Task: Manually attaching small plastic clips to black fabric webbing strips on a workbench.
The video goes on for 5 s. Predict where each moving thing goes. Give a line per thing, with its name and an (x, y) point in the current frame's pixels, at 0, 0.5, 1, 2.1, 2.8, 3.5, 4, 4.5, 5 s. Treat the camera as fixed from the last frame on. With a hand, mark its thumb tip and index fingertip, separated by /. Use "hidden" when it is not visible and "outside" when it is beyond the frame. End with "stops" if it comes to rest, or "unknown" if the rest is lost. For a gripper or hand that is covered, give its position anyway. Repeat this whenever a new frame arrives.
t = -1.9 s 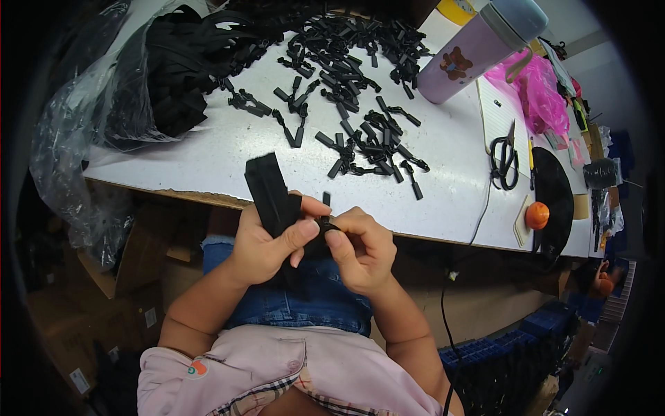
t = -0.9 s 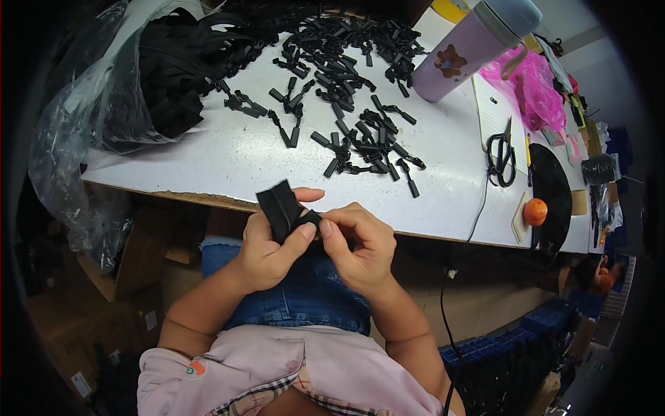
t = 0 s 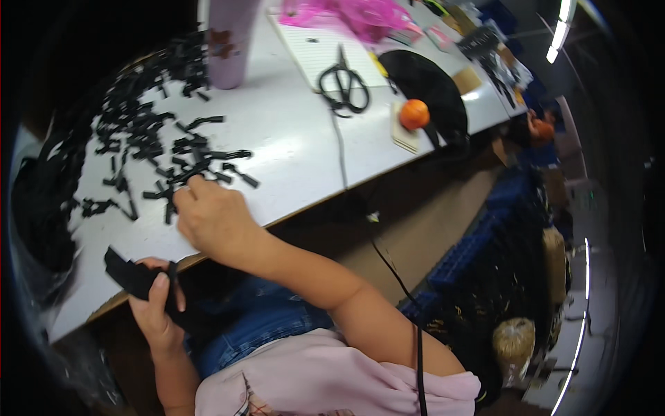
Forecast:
small bunch of black webbing strips: (143, 281) (143, 283) (154, 271) (151, 280) (146, 274) (150, 277) (148, 281) (161, 272) (148, 276)
small black plastic clip: (168, 224) (162, 234) (155, 249) (166, 258) (166, 258) hidden hidden hidden hidden
left hand: (161, 276)/(156, 263) (169, 267)/(160, 259) (181, 267)/(178, 263) (180, 269)/(174, 258) (170, 265)/(165, 251) (173, 273)/(169, 259) (171, 274)/(174, 269) (180, 276)/(184, 268) (171, 277)/(172, 266)
right hand: (187, 210)/(190, 205) (181, 260)/(164, 258) (190, 260)/(174, 256) (189, 264)/(176, 252) (184, 258)/(182, 250) (187, 266)/(187, 266) (184, 271)/(181, 261) (173, 278)/(149, 254) (185, 272)/(184, 270)

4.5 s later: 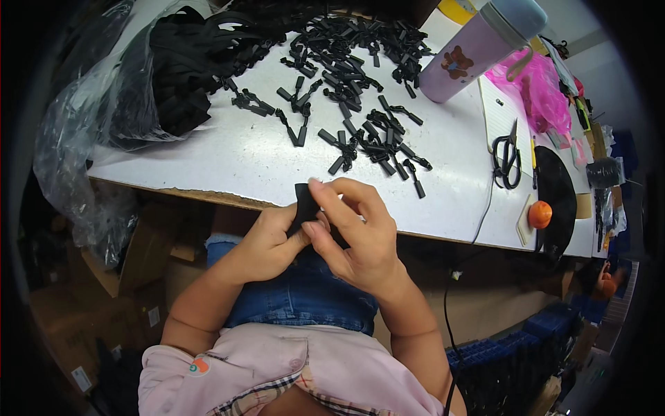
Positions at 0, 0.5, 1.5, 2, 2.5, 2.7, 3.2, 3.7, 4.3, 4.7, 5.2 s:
small bunch of black webbing strips: (304, 209) (287, 203) (295, 203) (300, 201) (300, 198) (303, 199) (302, 198) (289, 198) (304, 198) (296, 199) (287, 203)
small black plastic clip: (343, 139) (343, 139) (349, 184) (341, 198) (339, 197) (339, 198) (345, 188) (334, 191) (337, 188) (338, 187) (335, 200)
left hand: (318, 224)/(321, 219) (316, 221)/(318, 211) (327, 208)/(326, 201) (328, 209)/(328, 204) (325, 211)/(323, 206) (325, 211)/(322, 208) (323, 214)/(321, 209) (322, 210)/(321, 207) (322, 218)/(318, 212) (324, 215)/(321, 211) (322, 209)/(323, 194)
right hand: (316, 223)/(321, 189) (330, 225)/(328, 222) (362, 180)/(364, 176) (350, 208)/(349, 201) (342, 211)/(342, 202) (342, 210)/(342, 203) (339, 215)/(340, 205) (340, 213)/(337, 202) (344, 213)/(339, 206) (346, 213)/(339, 204) (334, 216)/(339, 206)

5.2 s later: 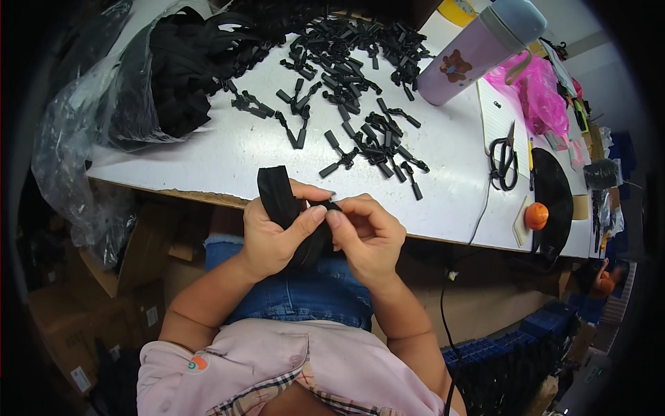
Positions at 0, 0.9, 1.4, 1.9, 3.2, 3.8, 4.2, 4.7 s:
small bunch of black webbing strips: (285, 205) (284, 194) (283, 202) (315, 201) (292, 227) (294, 199) (296, 201) (299, 209)
small black plastic clip: (334, 141) (334, 141) (334, 141) (334, 141) (334, 141) (334, 141) (320, 176) (341, 192)
left hand: (320, 211)/(320, 196) (322, 205)/(329, 191) (320, 214)/(321, 212) (325, 222)/(330, 225) (321, 226)/(320, 205) (319, 206)/(319, 199) (324, 207)/(325, 199) (328, 216)/(328, 209)
right hand: (332, 217)/(336, 208) (333, 212)/(330, 212) (328, 223)/(333, 215) (311, 218)/(319, 185) (332, 216)/(329, 219) (352, 172)/(356, 165) (339, 206)/(342, 195) (341, 219)/(343, 205)

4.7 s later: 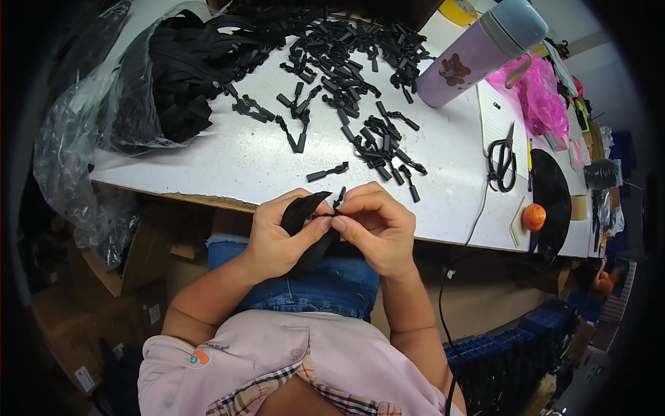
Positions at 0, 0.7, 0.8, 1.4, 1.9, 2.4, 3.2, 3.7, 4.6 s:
small bunch of black webbing strips: (299, 213) (294, 208) (295, 212) (293, 211) (296, 214) (290, 211) (293, 216) (287, 220) (109, 180)
small black plastic clip: (340, 199) (340, 183) (328, 203) (329, 203) (325, 208) hidden hidden hidden hidden
left hand: (327, 219)/(327, 213) (323, 219)/(322, 213) (323, 220)/(322, 214) (323, 220)/(322, 199) (321, 226)/(327, 194) (323, 217)/(326, 200) (320, 224)/(325, 215) (317, 225)/(316, 220) (118, 168)/(147, 162)
right hand: (339, 223)/(342, 210) (334, 220)/(333, 210) (337, 217)/(337, 205) (338, 219)/(337, 209) (340, 222)/(335, 213) (333, 223)/(336, 215) (333, 229)/(329, 231) (327, 229)/(334, 219) (224, 113)/(236, 77)

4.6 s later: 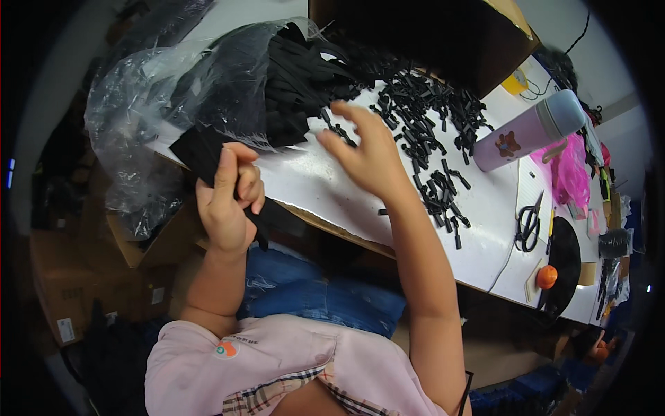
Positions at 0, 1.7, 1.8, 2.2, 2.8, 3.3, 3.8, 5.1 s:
large bundle of black webbing strips: hidden (305, 99) (306, 98) (304, 108) (314, 117) (299, 69) (278, 33) (393, 89)
left hand: (222, 150)/(252, 156) (296, 118)/(291, 71) (293, 123)/(289, 72) (285, 140)/(286, 91) (290, 134)/(301, 119) (288, 82)/(284, 64) outside (419, 50)/(427, 60)
right hand: (323, 136)/(338, 107) (333, 119)/(329, 97) (334, 121)/(331, 97) (335, 129)/(335, 100) (344, 145)/(341, 105) (348, 130)/(374, 77) (317, 137)/(330, 91) (396, 65)/(383, 65)

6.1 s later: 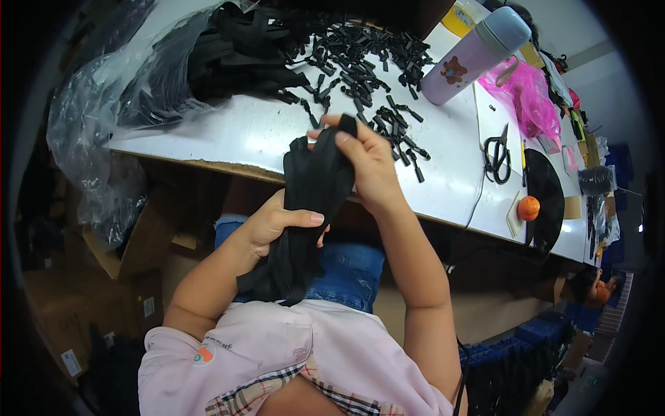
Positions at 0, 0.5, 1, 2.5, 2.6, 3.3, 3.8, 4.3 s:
large bundle of black webbing strips: (306, 208) (299, 230) (302, 225) (280, 176) (271, 161) (341, 234) (310, 190) (301, 186)
single black webbing strip: hidden hidden hidden hidden hidden (359, 200) (475, 287) hidden
left hand: (321, 218)/(328, 208) (318, 234)/(325, 207) (325, 236)/(329, 201) (287, 140)/(302, 147) (266, 120)/(283, 128) (333, 262)/(335, 252) (325, 202)/(326, 195) (320, 174)/(328, 167)
right hand: (344, 130)/(332, 113) (337, 162)/(334, 136) (334, 163)/(336, 136) (305, 225)/(292, 204) (317, 235)/(294, 210) (374, 212)/(338, 176) (482, 281)/(447, 251) (351, 191)/(370, 163)

